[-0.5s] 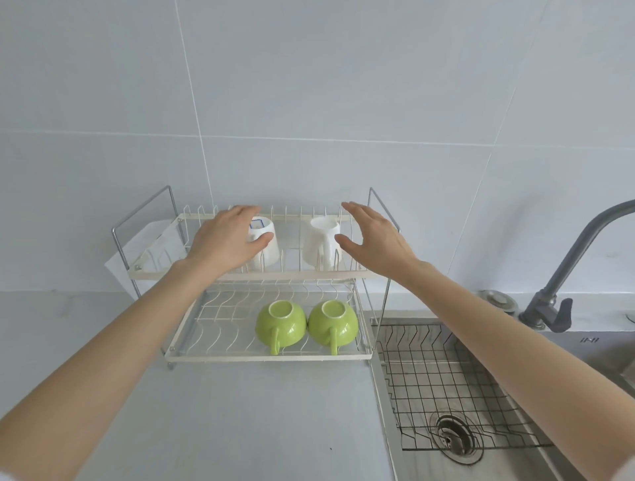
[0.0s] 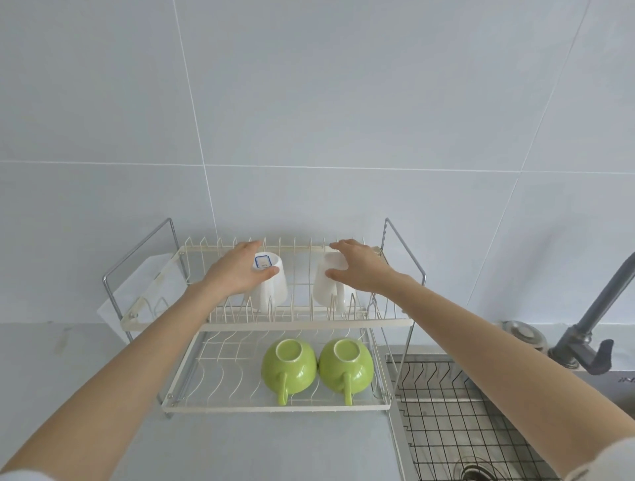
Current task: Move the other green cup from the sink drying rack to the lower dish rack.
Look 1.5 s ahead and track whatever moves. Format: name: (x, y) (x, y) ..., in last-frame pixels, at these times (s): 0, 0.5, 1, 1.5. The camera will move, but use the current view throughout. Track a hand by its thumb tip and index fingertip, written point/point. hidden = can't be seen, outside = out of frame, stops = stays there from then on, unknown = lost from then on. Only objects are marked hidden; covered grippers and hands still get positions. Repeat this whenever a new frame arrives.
white mug with blue label: (268, 279) (293, 281) (309, 284) (310, 283)
plain white mug: (333, 280) (343, 281) (352, 284) (352, 283)
left hand: (277, 265)/(260, 238) (306, 267)/(296, 248) (323, 271)/(312, 251) (323, 270)/(312, 250)
right hand: (326, 269)/(330, 241) (336, 271)/(339, 250) (346, 275)/(349, 253) (347, 274)/(348, 253)

